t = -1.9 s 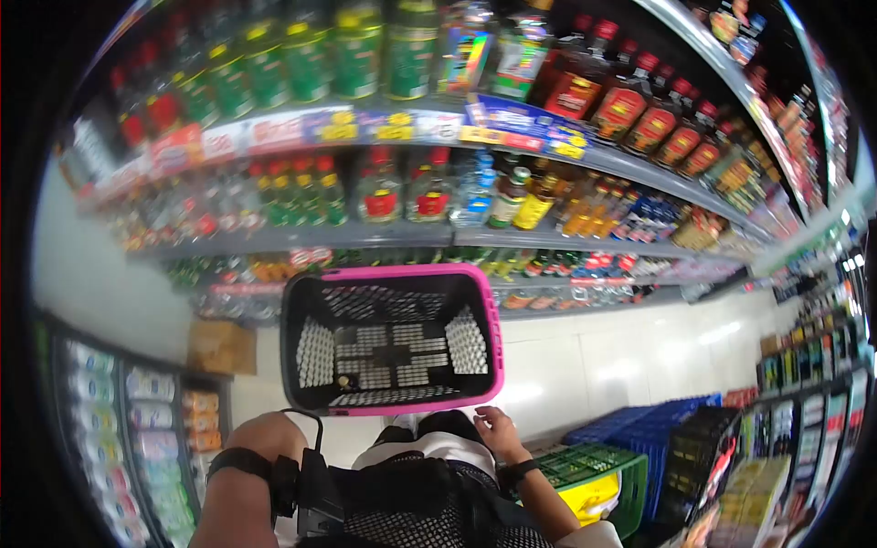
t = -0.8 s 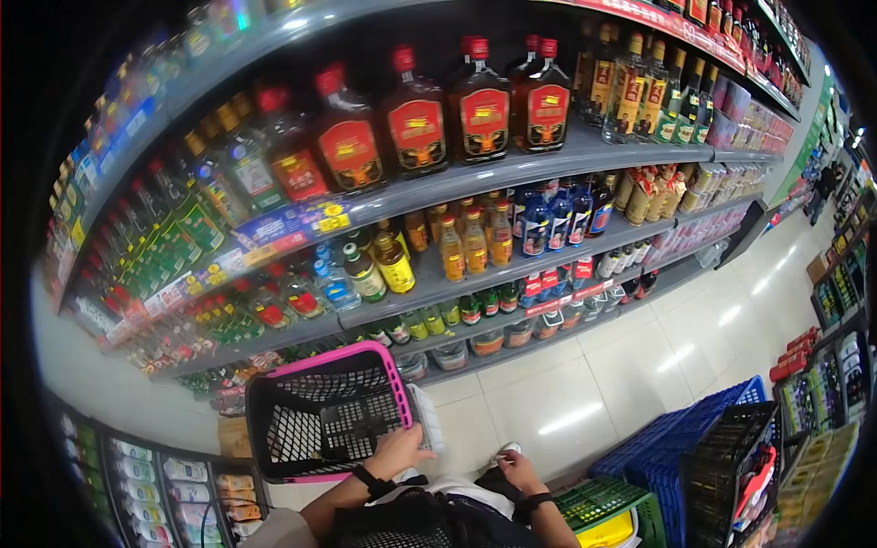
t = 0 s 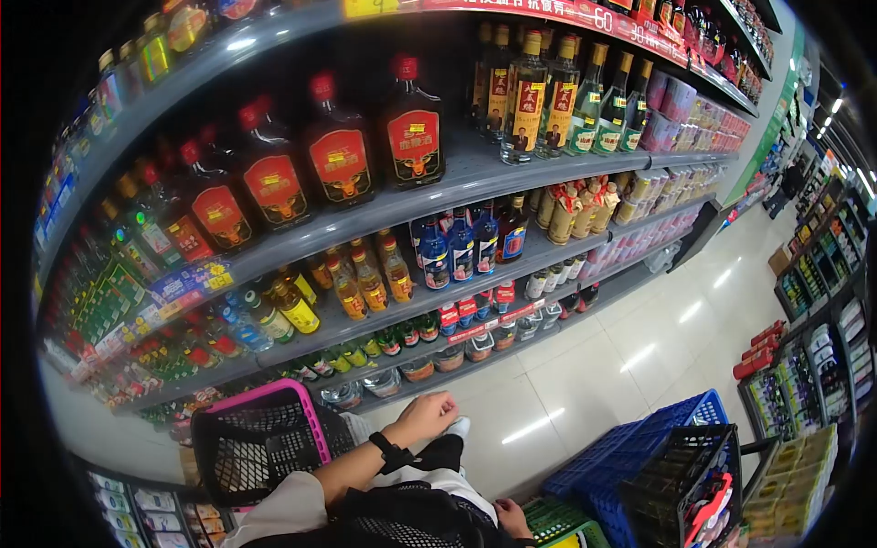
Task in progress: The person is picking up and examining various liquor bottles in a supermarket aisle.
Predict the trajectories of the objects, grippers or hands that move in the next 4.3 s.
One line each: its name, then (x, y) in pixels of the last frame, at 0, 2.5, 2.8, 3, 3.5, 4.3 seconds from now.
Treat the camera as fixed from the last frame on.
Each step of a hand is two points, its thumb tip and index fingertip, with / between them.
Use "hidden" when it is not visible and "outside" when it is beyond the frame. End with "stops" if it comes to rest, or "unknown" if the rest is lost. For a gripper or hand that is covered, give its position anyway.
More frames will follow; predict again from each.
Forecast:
clear liquor bottle with gold cap and yellow-red label: (525, 101) (535, 332) outside outside outside (214, 539)
left hand: (456, 408)/(451, 404) (613, 274)/(519, 255) outside outside outside outside/(208, 540)
right hand: (493, 500)/(497, 497) (596, 372)/(594, 374) (551, 419)/(548, 413) (478, 473)/(476, 467) outside (176, 507)/(188, 526)

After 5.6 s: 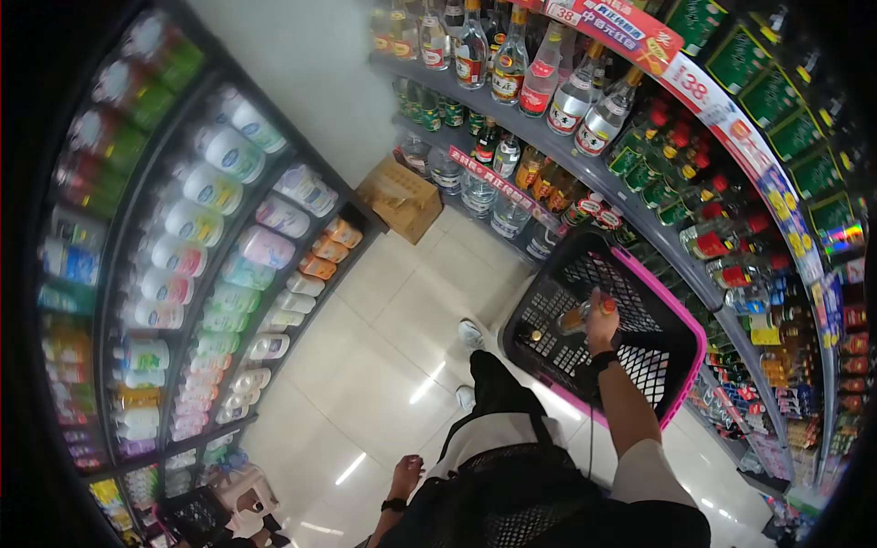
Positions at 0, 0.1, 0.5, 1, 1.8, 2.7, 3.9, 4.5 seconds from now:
clear liquor bottle with gold cap and yellow-red label: (584, 316) (577, 308) (565, 317) (562, 322) (562, 289) (562, 289) hidden hidden
left hand: (418, 454)/(419, 453) (416, 448)/(414, 448) (400, 433)/(400, 435) (392, 428)/(392, 431) (369, 427)/(362, 422) (572, 408)/(567, 401) (781, 418)/(780, 416) (839, 389)/(845, 379)
right hand: (596, 285)/(595, 289) (586, 278)/(585, 284) (574, 281)/(570, 289) (561, 290)/(568, 298) (576, 325)/(578, 321) (637, 479)/(648, 470) (650, 491)/(648, 491) (735, 477)/(735, 475)

